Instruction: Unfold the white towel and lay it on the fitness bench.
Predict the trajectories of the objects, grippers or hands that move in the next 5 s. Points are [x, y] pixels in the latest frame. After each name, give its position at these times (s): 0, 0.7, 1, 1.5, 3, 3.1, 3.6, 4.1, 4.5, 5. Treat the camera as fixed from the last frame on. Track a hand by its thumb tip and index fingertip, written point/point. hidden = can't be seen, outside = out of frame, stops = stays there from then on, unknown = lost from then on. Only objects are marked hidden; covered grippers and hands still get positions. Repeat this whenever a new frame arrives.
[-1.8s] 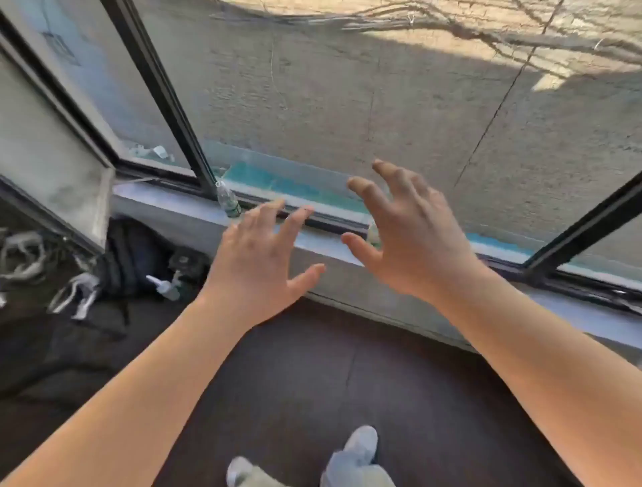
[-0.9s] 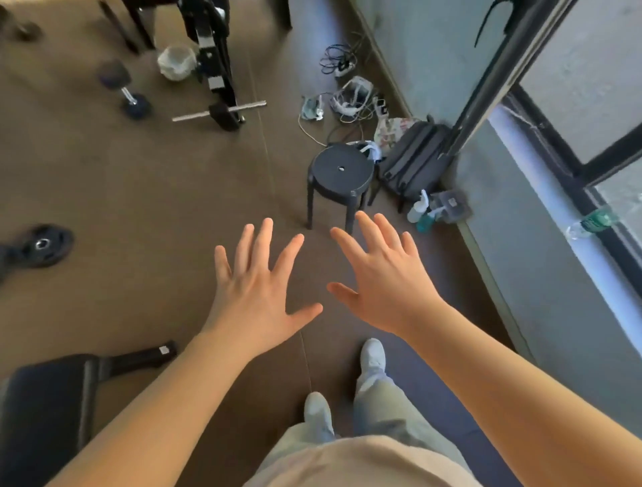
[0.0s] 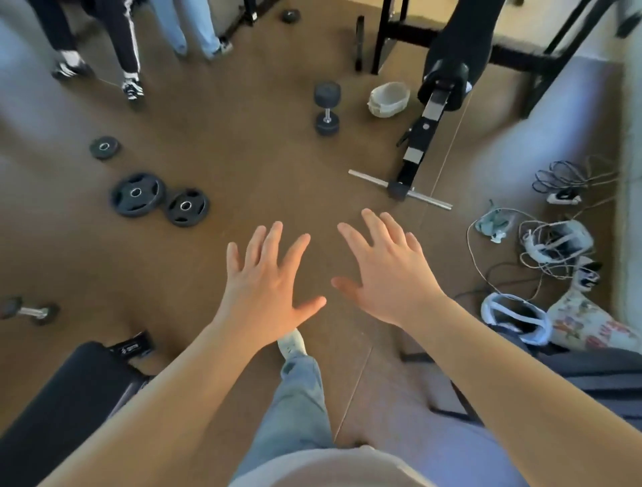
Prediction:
left hand: [325, 295]/[303, 230] [266, 71]/[252, 30] [284, 14]/outside outside outside outside [436, 1]/[453, 4] [431, 62]/[446, 63] [434, 71]/[445, 68] [445, 63]/[448, 65]
right hand: [332, 279]/[343, 220] [273, 58]/[282, 26] [290, 9]/outside outside outside outside [446, 4]/[459, 11] [442, 61]/[454, 66] stops

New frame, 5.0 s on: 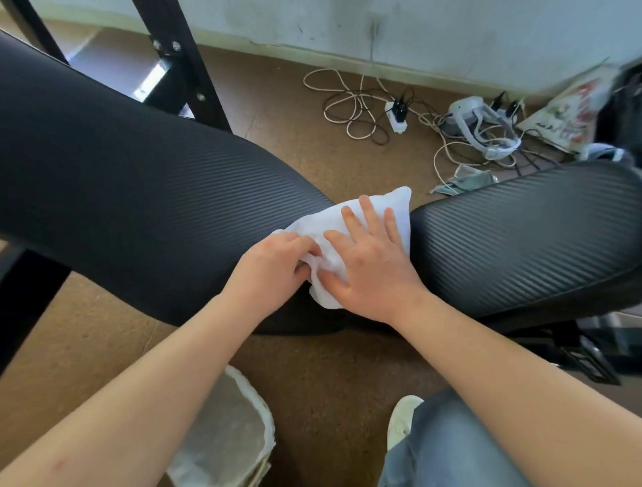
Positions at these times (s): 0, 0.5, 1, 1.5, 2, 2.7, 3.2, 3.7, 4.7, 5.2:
white towel: [346, 233] [342, 234] [346, 241] [365, 260] [338, 248] [325, 279] [286, 231] [287, 258] [262, 254] [186, 296]
grey towel: hidden [358, 313] [347, 293] [379, 290] [368, 269] [348, 271] [345, 277] [366, 270] [342, 270] [342, 270]
left hand: [304, 260]/[316, 249] [314, 237]/[323, 228] [291, 275]/[297, 258] [379, 283]/[349, 233] [305, 198]/[302, 187] [310, 273]/[309, 242] [236, 200]/[226, 161] [280, 311]/[297, 232] [231, 250]/[216, 206] [67, 242]/[73, 213]
right hand: [320, 267]/[331, 237] [353, 260]/[365, 233] [411, 264]/[385, 257] [418, 225]/[392, 211] [386, 249]/[387, 229] [328, 290]/[338, 244] [317, 289]/[326, 228] [334, 307]/[308, 243] [282, 255]/[283, 230] [220, 299]/[219, 222]

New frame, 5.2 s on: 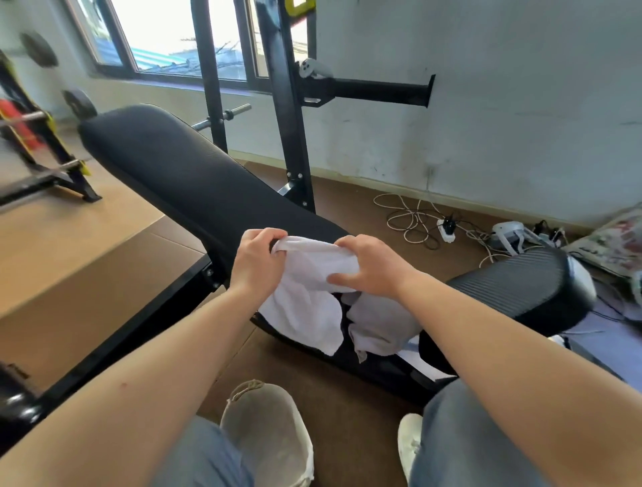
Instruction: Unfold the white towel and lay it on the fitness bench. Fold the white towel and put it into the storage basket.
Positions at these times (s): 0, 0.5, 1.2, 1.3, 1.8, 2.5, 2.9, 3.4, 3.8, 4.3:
white towel: [307, 286] [288, 282] [257, 265] [245, 261] [232, 251] [258, 242] [255, 237] [254, 227] [253, 223] [250, 215]
left hand: [282, 242]/[285, 232] [230, 261]/[238, 259] [130, 199]/[142, 186] [111, 187]/[130, 172] [168, 171]/[175, 167] [237, 171]/[242, 173] [254, 189]/[236, 172] [263, 182]/[248, 161] [236, 171]/[224, 157] [217, 166]/[213, 153]
right hand: [332, 279]/[335, 248] [369, 214]/[361, 213] [353, 212]/[344, 216] [337, 212]/[333, 218] [323, 215]/[321, 221] [343, 226]/[339, 229] [288, 224]/[293, 207] [286, 221]/[295, 204] [274, 217]/[283, 198] [247, 214]/[258, 189]

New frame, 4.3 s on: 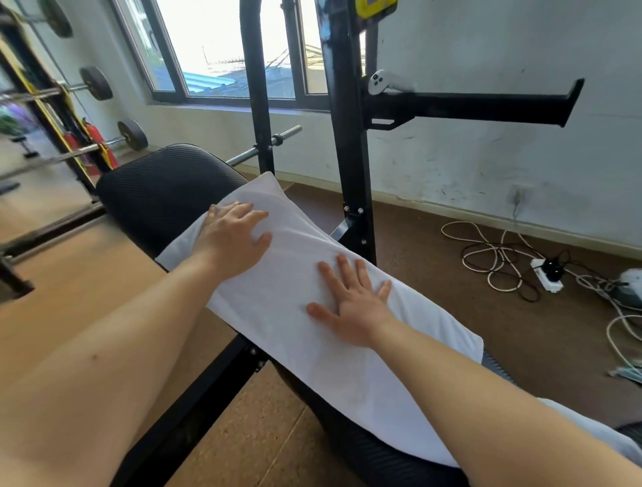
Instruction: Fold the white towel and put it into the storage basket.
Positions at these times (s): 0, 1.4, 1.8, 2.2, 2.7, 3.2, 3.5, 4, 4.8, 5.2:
white towel: [313, 299] [290, 306] [287, 305] [300, 314] [306, 301] [308, 305] [314, 310] [308, 303] [310, 312] [323, 335]
left hand: [269, 231]/[263, 210] [181, 225]/[175, 227] [163, 224]/[160, 224] [266, 266]/[254, 235] [361, 337]/[353, 298] [431, 446]/[433, 414] outside/[433, 470] [407, 381]/[399, 395] [333, 389]/[330, 352] [327, 395]/[319, 378]
right hand: [310, 302]/[324, 260] [253, 231]/[261, 204] [235, 232]/[243, 201] [273, 272]/[284, 237] [381, 341]/[389, 301] [465, 385]/[456, 343] [466, 381]/[457, 356] [452, 341]/[441, 312] [449, 303]/[434, 298] [476, 307]/[466, 303]

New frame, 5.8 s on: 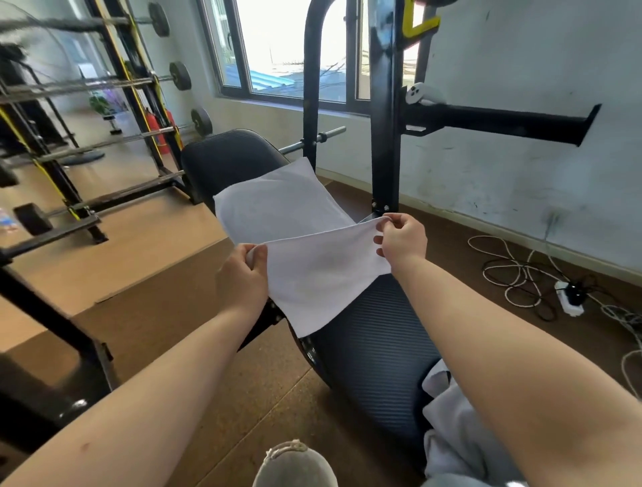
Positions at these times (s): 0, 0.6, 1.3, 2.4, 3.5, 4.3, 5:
white towel: [306, 251] [292, 238] [286, 234] [277, 228] [262, 247] [261, 437] [270, 449]
left hand: [260, 241]/[263, 251] [230, 193]/[230, 200] [216, 190]/[216, 195] [198, 183]/[199, 194] [146, 201]/[134, 200] [81, 355]/[87, 348] [187, 416]/[196, 422]
right hand: [389, 217]/[384, 216] [329, 184]/[328, 170] [300, 175]/[300, 165] [304, 154]/[305, 159] [342, 152]/[351, 152] [386, 319]/[392, 320] [334, 384]/[339, 390]

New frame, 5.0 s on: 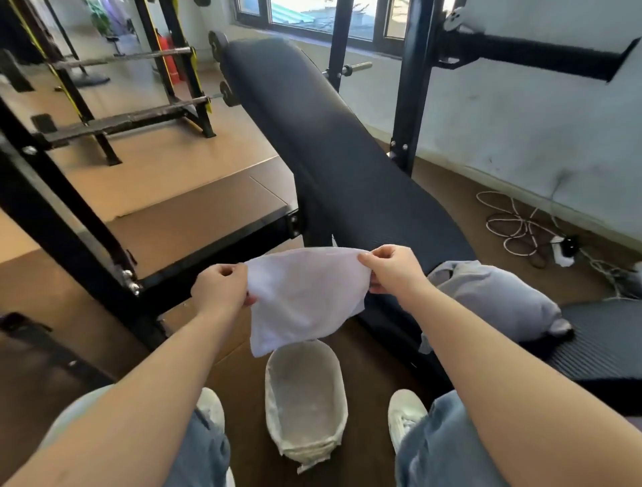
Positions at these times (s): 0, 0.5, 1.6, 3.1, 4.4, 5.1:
white towel: [304, 294] [308, 313] [308, 294] [310, 293] [313, 295] [312, 289]
left hand: [238, 261]/[246, 268] [297, 260]/[296, 262] [273, 258]/[268, 254] [277, 257]/[268, 255] [289, 268]/[286, 257] [287, 259]/[288, 251]
right hand: [359, 253]/[363, 260] [306, 261]/[307, 264] [321, 259]/[317, 253] [348, 246]/[337, 245] [335, 270]/[335, 259] [330, 276]/[327, 250]

